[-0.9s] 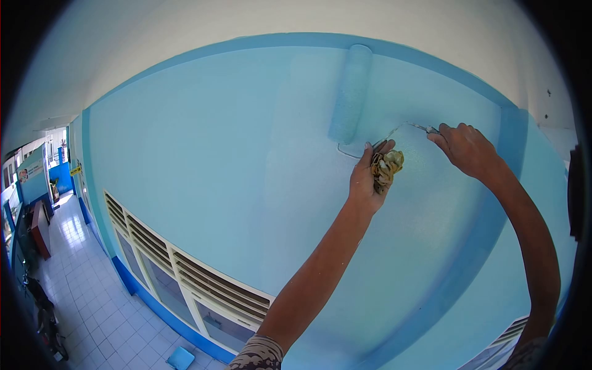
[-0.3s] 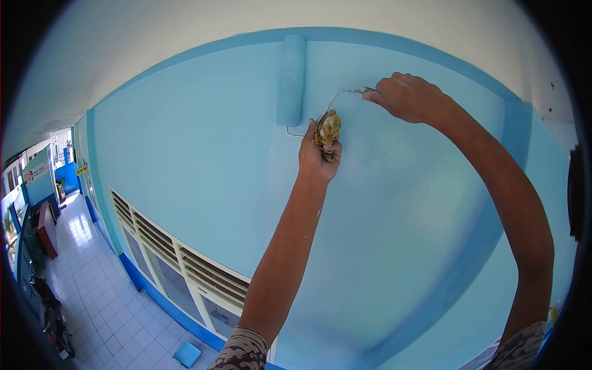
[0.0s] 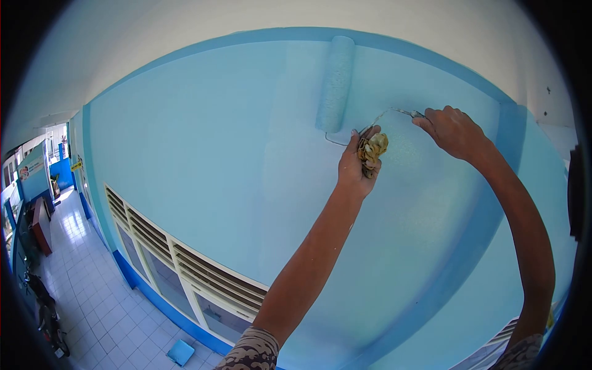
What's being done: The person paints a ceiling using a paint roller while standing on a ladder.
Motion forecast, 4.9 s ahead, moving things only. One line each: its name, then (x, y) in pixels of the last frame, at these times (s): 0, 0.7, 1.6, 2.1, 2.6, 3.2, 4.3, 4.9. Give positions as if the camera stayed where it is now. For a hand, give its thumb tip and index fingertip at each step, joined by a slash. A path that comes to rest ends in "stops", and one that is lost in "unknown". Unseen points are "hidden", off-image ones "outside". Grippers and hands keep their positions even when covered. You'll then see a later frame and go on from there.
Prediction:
blue paint roller: (335, 86) (350, 100) (326, 254) (368, 151) (364, 182) (323, 294) (424, 179) (403, 246)
crumpled yellowish rag: (373, 150) (312, 162) (283, 288) (310, 197) (309, 228) (285, 320) (351, 289) (315, 321)
left hand: (353, 131)/(374, 128) (305, 129)/(315, 144) (287, 263)/(286, 275) (319, 163)/(318, 180) (318, 193)/(316, 210) (288, 300)/(286, 310) (362, 255)/(363, 257) (324, 294)/(325, 295)
right hand: (418, 121)/(438, 132) (339, 187)/(340, 203) (291, 310)/(289, 314) (322, 228)/(317, 239) (320, 257)/(318, 264) (293, 340)/(287, 346) (388, 259)/(377, 272) (373, 314)/(363, 323)

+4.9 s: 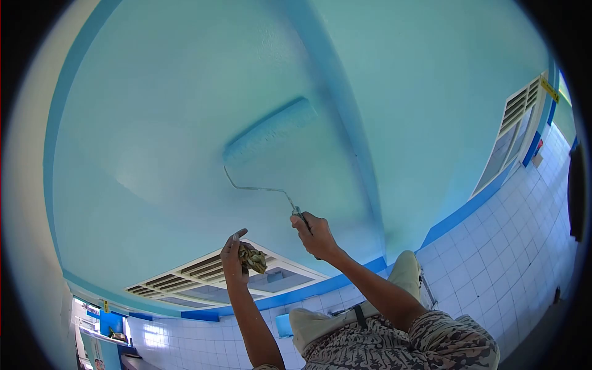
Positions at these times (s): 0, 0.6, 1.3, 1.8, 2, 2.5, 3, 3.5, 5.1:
blue paint roller: (268, 131) (332, 229) (345, 270) (364, 268) (374, 266) (378, 251) (384, 249) (388, 247) (389, 241)
crumpled yellowish rag: (253, 259) (267, 292) (248, 283) (252, 275) (253, 276) (253, 277) (252, 276) (252, 275) (260, 272)
left hand: (236, 235)/(245, 230) (255, 277)/(260, 277) (241, 270)/(235, 252) (249, 261)/(244, 248) (248, 261)/(245, 248) (249, 261)/(247, 248) (252, 261)/(248, 247) (252, 261)/(249, 247) (254, 256)/(250, 250)
right hand: (293, 218)/(298, 228) (343, 283)/(351, 289) (356, 301)/(359, 304) (370, 300)/(372, 304) (378, 300)/(382, 303) (371, 294)/(378, 296) (374, 294)/(381, 294) (378, 294)/(382, 295) (376, 281)/(381, 276)

